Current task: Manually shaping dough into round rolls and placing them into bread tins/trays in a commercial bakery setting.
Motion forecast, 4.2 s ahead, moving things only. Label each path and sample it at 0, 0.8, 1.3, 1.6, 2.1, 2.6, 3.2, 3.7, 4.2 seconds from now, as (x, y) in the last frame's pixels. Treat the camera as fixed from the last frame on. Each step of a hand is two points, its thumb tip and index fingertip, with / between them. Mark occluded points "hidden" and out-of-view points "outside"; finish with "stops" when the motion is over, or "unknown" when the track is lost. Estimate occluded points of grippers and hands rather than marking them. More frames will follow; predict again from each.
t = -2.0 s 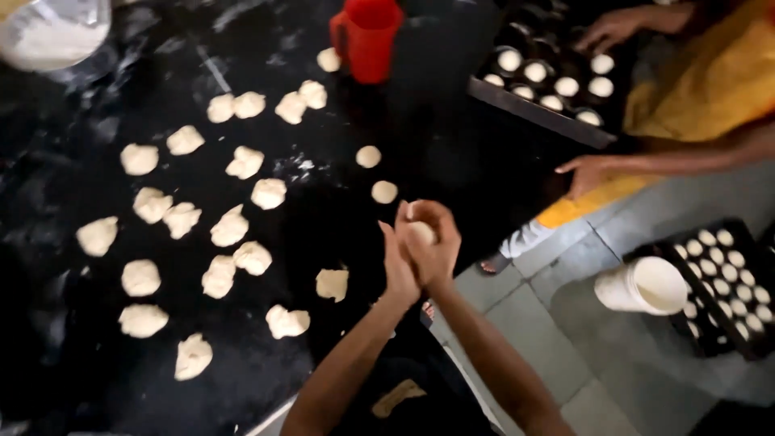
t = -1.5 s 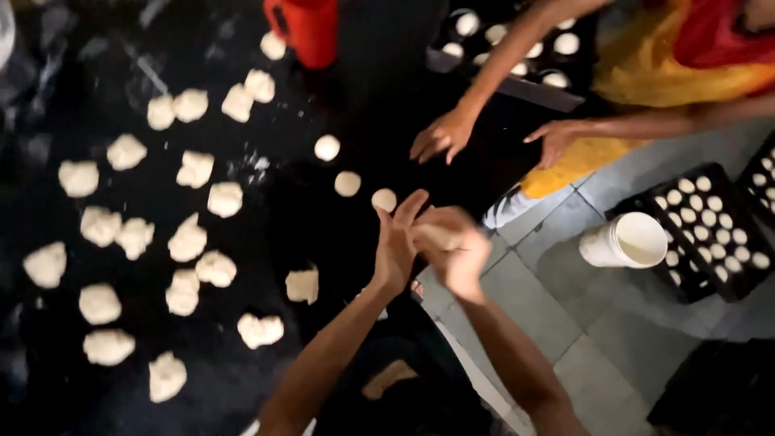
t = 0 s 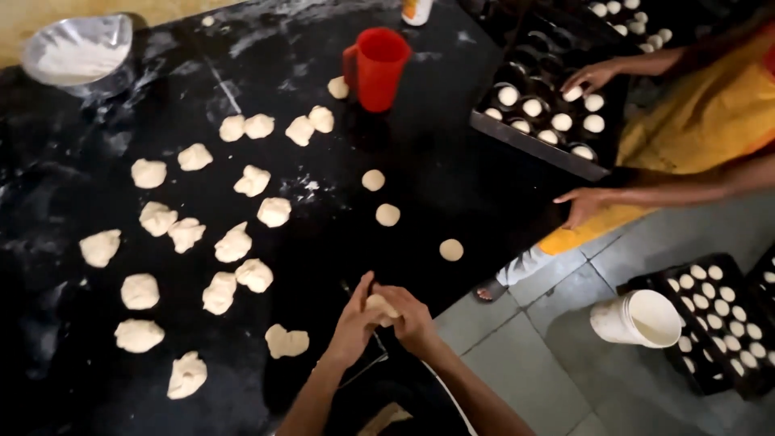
dough piece: (381, 306) (331, 301) (319, 293) (341, 249) (430, 223) (460, 218) (446, 207) (446, 207) hidden
dough piece: (274, 212) (274, 212) (274, 212) (274, 212) (274, 212) (274, 212) (264, 214) (387, 239) (376, 264)
left hand: (377, 310)/(375, 278) (346, 290)/(326, 274) (275, 283)/(298, 241) (296, 241)/(326, 208) (394, 202)/(415, 179) (426, 184)/(449, 173) (279, 224)/(262, 204) (372, 242)/(379, 222) (364, 267)/(373, 253)
right hand: (388, 307)/(381, 284) (340, 328)/(326, 308) (300, 295)/(297, 279) (323, 277)/(326, 251) (417, 227)/(424, 208) (451, 207)/(454, 198) (463, 230)/(474, 214) (394, 250)/(384, 239) (401, 267)/(394, 245)

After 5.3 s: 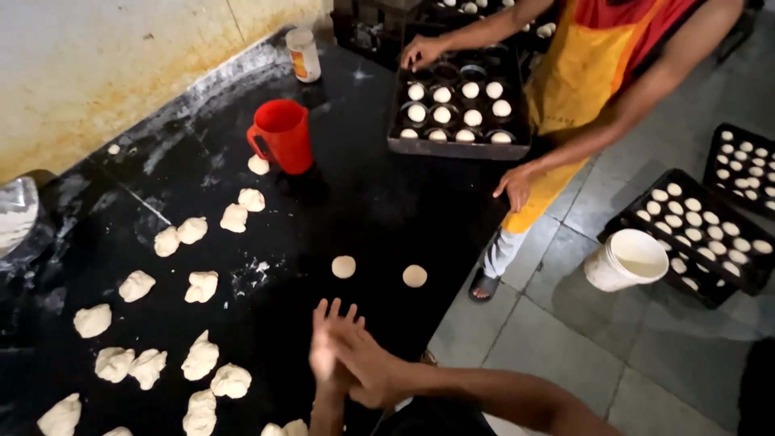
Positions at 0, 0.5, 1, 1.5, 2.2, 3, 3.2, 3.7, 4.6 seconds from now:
dough piece: hidden (311, 329) (316, 306) (335, 289) (372, 240) (372, 240) (372, 240) (372, 240) hidden
dough piece: (201, 287) (201, 287) (201, 287) (201, 287) (201, 287) (328, 297) (322, 333) (330, 350) (314, 304)
left hand: (320, 322)/(331, 301) (246, 323)/(274, 277) (261, 301)/(288, 258) (288, 277)/(313, 242) (253, 271)/(224, 261) (332, 322)/(316, 306) (323, 341)/(331, 329) (330, 366)/(323, 330) (265, 307)/(296, 264)
right hand: (340, 367)/(328, 327) (297, 334)/(295, 311) (312, 298)/(308, 285) (322, 291)/(319, 272) (394, 279)/(401, 250) (345, 312)/(335, 313) (335, 340)/(317, 319) (333, 360)/(323, 353) (302, 308)/(303, 280)

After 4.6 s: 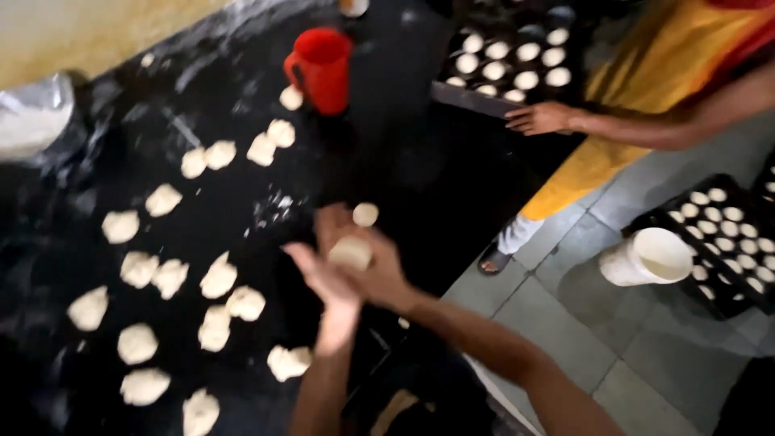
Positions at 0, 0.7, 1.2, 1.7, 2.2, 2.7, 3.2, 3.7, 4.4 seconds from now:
dough piece: (350, 254) (369, 250) (381, 230) (395, 193) (402, 207) hidden hidden hidden hidden
dough piece: (291, 98) (291, 98) (291, 98) (291, 98) (278, 90) (355, 236) (318, 282) (338, 291) (360, 267)
left hand: (296, 247)/(331, 208) (316, 215)/(344, 181) (337, 202)/(361, 174) (303, 134)/(296, 126) (283, 97)/(279, 90) (345, 237)/(344, 214) (322, 283)/(324, 264) (324, 266)/(334, 243) (311, 233)/(340, 199)
right hand: (335, 255)/(340, 228) (353, 247)/(360, 222) (366, 226)/(367, 208) (395, 216)/(402, 196) (421, 226)/(403, 219) (366, 237)/(353, 237) (349, 284)/(329, 257) (336, 304)/(322, 270) (349, 254)/(355, 232)

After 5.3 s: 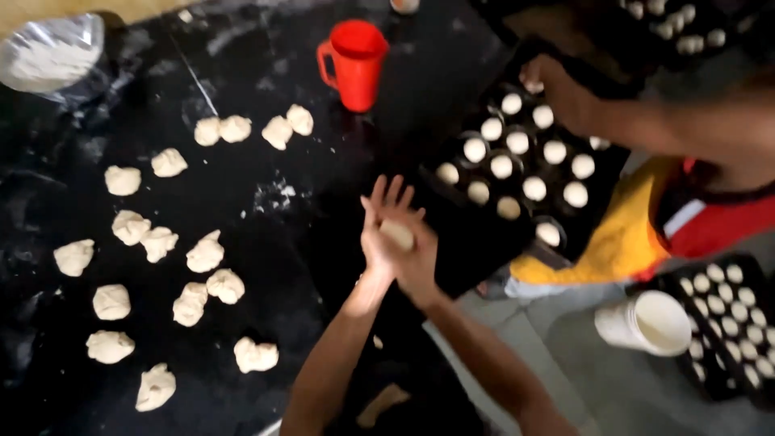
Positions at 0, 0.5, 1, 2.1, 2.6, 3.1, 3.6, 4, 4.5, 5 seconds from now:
dough piece: (397, 235) (414, 214) (414, 214) hidden hidden hidden hidden hidden hidden hidden
dough piece: (256, 355) (256, 355) (307, 316) (334, 309) (351, 298) (348, 318) (361, 289) (386, 265) (401, 253) (420, 239)
left hand: (365, 203)/(388, 181) (298, 267)/(304, 250) (315, 314)/(305, 303) (337, 313)/(342, 286) (361, 309)/(365, 283) (303, 264)/(345, 238) (318, 245)/(356, 221) (327, 237)/(374, 206) (352, 220)/(389, 192) (368, 211)/(393, 188)
right hand: (382, 237)/(386, 221) (422, 232)/(438, 206) (365, 285)/(363, 266) (358, 307)/(353, 279) (350, 303)/(348, 285) (331, 310)/(342, 287) (353, 289)/(363, 260) (362, 270)/(373, 247) (380, 254)/(392, 228) (390, 242)/(398, 217)

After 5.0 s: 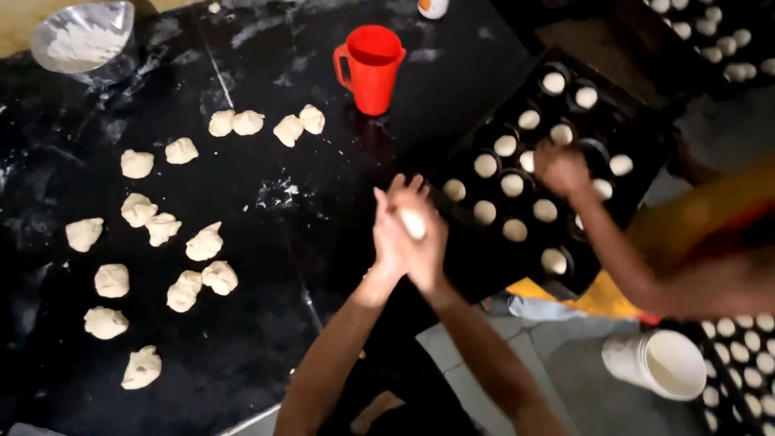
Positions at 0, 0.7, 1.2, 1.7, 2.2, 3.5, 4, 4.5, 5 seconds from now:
dough piece: (412, 223) (361, 228) (324, 219) (324, 219) hidden hidden hidden hidden hidden
dough piece: (184, 291) (184, 291) (217, 254) (238, 286) (296, 292) (291, 286) (299, 286) (350, 253) (415, 254)
left hand: (369, 193)/(398, 173) (335, 226)/(332, 212) (242, 262)/(236, 245) (260, 282)/(274, 264) (296, 291)/(312, 278) (274, 249)/(309, 228) (269, 238)/(305, 201) (313, 203)/(356, 178) (382, 217)/(413, 202)
right hand: (386, 225)/(397, 200) (388, 228)/(399, 208) (343, 260)/(350, 235) (294, 276)/(285, 255) (326, 294)/(321, 288) (286, 284)/(290, 262) (307, 273)/(315, 249) (336, 251)/(353, 226) (403, 237)/(419, 218)

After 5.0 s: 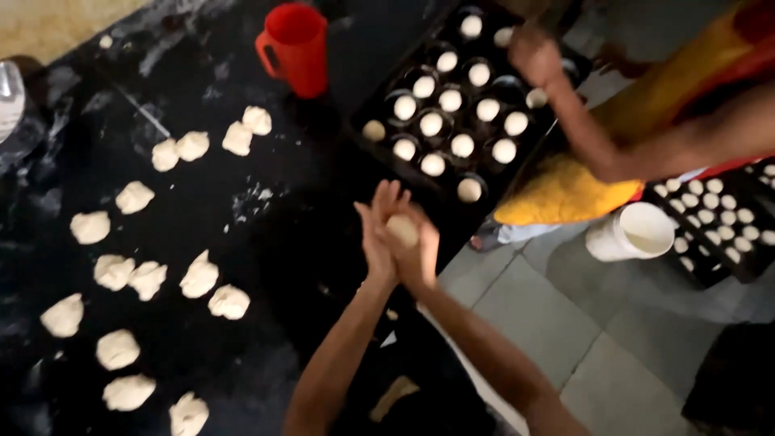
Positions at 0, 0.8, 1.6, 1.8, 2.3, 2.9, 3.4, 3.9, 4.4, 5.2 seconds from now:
dough piece: (402, 230) (358, 231) (358, 231) hidden hidden hidden hidden hidden hidden hidden
left hand: (355, 208)/(379, 182) (277, 369)/(251, 364) (209, 346)/(147, 338) (193, 324)/(134, 313) (223, 316)/(184, 292) (202, 299)/(154, 266) (232, 264)/(190, 230) (293, 285)/(288, 282) (298, 311)/(295, 317) (303, 311)/(302, 320)
right hand: (383, 218)/(392, 194) (351, 292)/(348, 263) (325, 304)/(319, 285) (325, 299)/(320, 280) (322, 298)/(317, 280) (322, 297)/(317, 279) (323, 296)/(321, 278) (321, 296)/(319, 278) (304, 284)/(304, 250) (259, 312)/(247, 274)

